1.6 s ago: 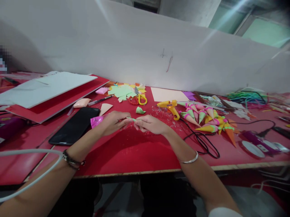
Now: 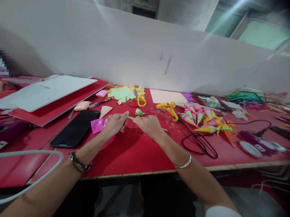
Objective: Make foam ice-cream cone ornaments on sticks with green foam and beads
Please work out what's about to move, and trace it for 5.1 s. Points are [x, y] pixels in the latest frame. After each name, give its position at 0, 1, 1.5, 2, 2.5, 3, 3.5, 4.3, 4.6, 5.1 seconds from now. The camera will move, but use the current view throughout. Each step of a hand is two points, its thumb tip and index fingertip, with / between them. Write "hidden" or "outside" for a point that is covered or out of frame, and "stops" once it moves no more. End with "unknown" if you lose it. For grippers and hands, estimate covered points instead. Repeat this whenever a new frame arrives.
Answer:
thin wooden stick: [148, 124] [142, 132] stops
left hand: [129, 112]/[125, 125] [121, 118]/[128, 117] [132, 119]/[130, 115] [133, 118]/[132, 119] [132, 119]/[131, 120] [131, 117]/[133, 118] [131, 120]/[134, 119] [130, 119]/[132, 119] stops
right hand: [133, 121]/[138, 121] [137, 115]/[133, 112] [137, 117]/[134, 114] [135, 117]/[132, 113] [134, 119]/[132, 115] [135, 119]/[134, 114] [135, 119]/[134, 114] [136, 118]/[133, 114] [136, 118]/[134, 114] [138, 118]/[135, 116]

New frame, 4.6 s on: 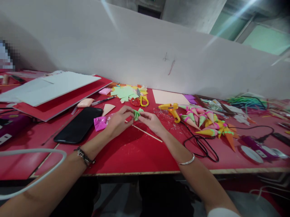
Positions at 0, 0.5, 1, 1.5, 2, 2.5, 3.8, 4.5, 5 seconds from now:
green foam piece: [141, 111] [141, 111] [141, 111] [141, 111] [141, 111] [141, 111] [128, 106] [127, 108] [135, 118]
left hand: [133, 119]/[135, 118] [133, 119]/[135, 119] [134, 120]/[135, 121] [130, 116]/[130, 116] [127, 117]/[127, 116] [129, 113]/[130, 103] [128, 111]/[127, 99] [123, 110]/[123, 101] [131, 116]/[133, 110]
right hand: [139, 118]/[137, 113] [140, 118]/[138, 116] [145, 113]/[143, 113] [147, 114]/[145, 112] [143, 118]/[140, 115] [139, 120]/[136, 108] [134, 124]/[132, 109] [140, 117]/[137, 108] [140, 118]/[138, 117]

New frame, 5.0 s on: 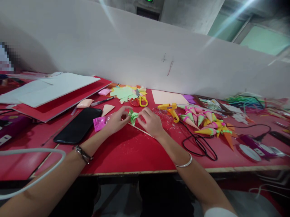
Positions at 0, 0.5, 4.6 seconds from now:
green foam piece: [134, 118] [142, 113] [142, 117]
yellow hot glue gun: [169, 109] [169, 109] [152, 117]
right hand: [139, 118]/[138, 117] [147, 113]/[147, 115] [155, 125]/[156, 118]

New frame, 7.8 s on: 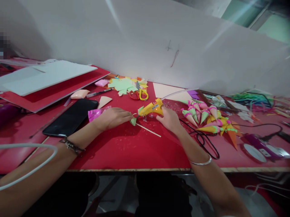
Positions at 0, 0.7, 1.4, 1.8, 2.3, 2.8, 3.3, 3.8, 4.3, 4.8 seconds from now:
green foam piece: hidden [133, 117] [130, 115] [132, 116] [135, 123] [135, 123] [133, 121] [132, 124] [131, 130] [131, 130]
green foam piece: [140, 110] [140, 110] [140, 110] [141, 111] [142, 112] [139, 117] [140, 115] [139, 119] [136, 125] [137, 127]
yellow hot glue gun: [153, 108] [167, 103] stops
right hand: [158, 115]/[159, 109] [169, 109]/[170, 105] [164, 112]/[167, 115] [145, 111]/[143, 110] [147, 116]/[149, 119] [144, 121]/[147, 125] [142, 123]/[146, 127] [141, 126]/[144, 131] [138, 131]/[146, 136] [142, 125]/[140, 124]

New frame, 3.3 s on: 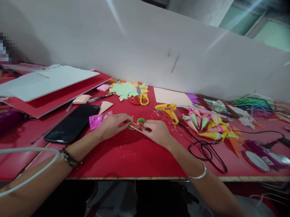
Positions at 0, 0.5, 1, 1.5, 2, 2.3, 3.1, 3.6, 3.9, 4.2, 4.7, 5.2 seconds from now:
green foam piece: [134, 127] [132, 130] [131, 136] [132, 136] [133, 133] [133, 133] [134, 137] [133, 138] stops
green foam piece: [140, 122] [139, 126] [136, 132] [138, 134] [137, 133] [138, 134] [137, 138] stops
left hand: [130, 123]/[132, 123] [131, 126]/[132, 126] [130, 131]/[131, 132] [131, 134]/[129, 131] [130, 132]/[131, 131] [131, 130]/[133, 130] [129, 134]/[132, 135] [129, 134]/[131, 136] stops
right hand: [143, 129]/[146, 133] [142, 132]/[144, 137] [139, 138]/[146, 143] [143, 131]/[141, 131] [142, 131]/[140, 132] [142, 130]/[140, 129] [140, 135]/[140, 136] [139, 136]/[139, 138] stops

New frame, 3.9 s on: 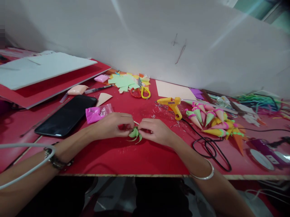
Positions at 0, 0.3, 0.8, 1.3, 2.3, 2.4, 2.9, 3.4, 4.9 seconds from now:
green foam piece: [133, 134] [133, 134] [132, 134] [132, 134] [132, 133] [132, 133] [136, 121] [133, 126] [133, 125]
green foam piece: [139, 136] [138, 136] [138, 135] [138, 136] [139, 135] [139, 135] [141, 120] [136, 127] [136, 124]
left hand: [129, 129]/[129, 132] [129, 129]/[129, 131] [130, 129]/[129, 132] [130, 129]/[129, 131] [131, 129]/[129, 131] [131, 129]/[129, 131] [138, 139]/[143, 109] [139, 132]/[147, 112] [138, 129]/[142, 122]
right hand: [140, 132]/[139, 134] [140, 132]/[139, 134] [140, 131]/[140, 134] [141, 131]/[140, 134] [141, 131]/[139, 133] [141, 131]/[139, 133] [146, 123]/[143, 125] [144, 128]/[141, 129] [140, 132]/[135, 131]

